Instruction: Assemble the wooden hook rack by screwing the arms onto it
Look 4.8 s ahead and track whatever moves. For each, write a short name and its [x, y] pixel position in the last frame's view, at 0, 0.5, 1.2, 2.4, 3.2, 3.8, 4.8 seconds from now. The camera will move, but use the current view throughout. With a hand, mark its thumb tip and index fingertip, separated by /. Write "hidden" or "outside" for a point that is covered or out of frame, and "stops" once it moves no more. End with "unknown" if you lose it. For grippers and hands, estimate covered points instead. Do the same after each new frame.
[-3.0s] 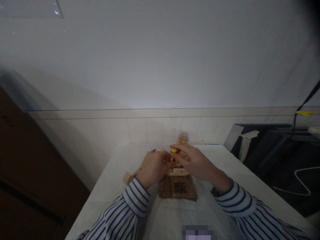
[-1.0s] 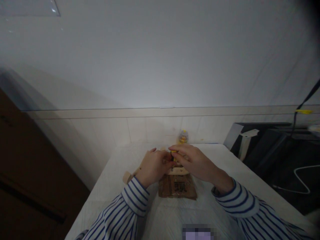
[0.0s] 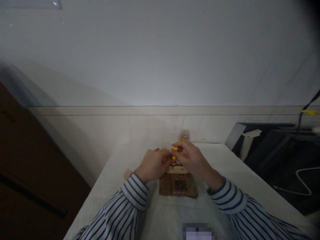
stubby yellow and black screwdriver: [174, 153] [174, 153] [174, 153] [174, 147] [172, 147] [173, 144] [173, 145]
left hand: [173, 161]/[176, 159] [177, 162]/[173, 160] [176, 161]/[174, 160] [174, 157]/[178, 149] [165, 158]/[170, 154] [175, 153]/[177, 141] [176, 151]/[175, 148]
right hand: [172, 151]/[172, 149] [175, 151]/[171, 143] [174, 150]/[169, 148] [171, 145]/[169, 142] [170, 143]/[166, 141] [171, 142]/[169, 141] [176, 141]/[168, 139]

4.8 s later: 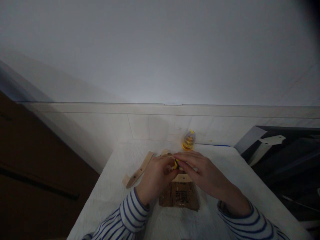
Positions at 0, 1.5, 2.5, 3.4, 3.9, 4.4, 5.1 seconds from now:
left hand: [178, 171]/[178, 167] [178, 171]/[180, 169] [179, 169]/[180, 172] [176, 171]/[178, 167] [179, 171]/[175, 173] [180, 171]/[181, 175] [177, 172]/[180, 169]
right hand: [180, 162]/[170, 158] [176, 163]/[174, 161] [177, 163]/[171, 160] [174, 165]/[173, 162] [178, 166]/[170, 160] [178, 164]/[173, 162] [175, 168]/[173, 164]

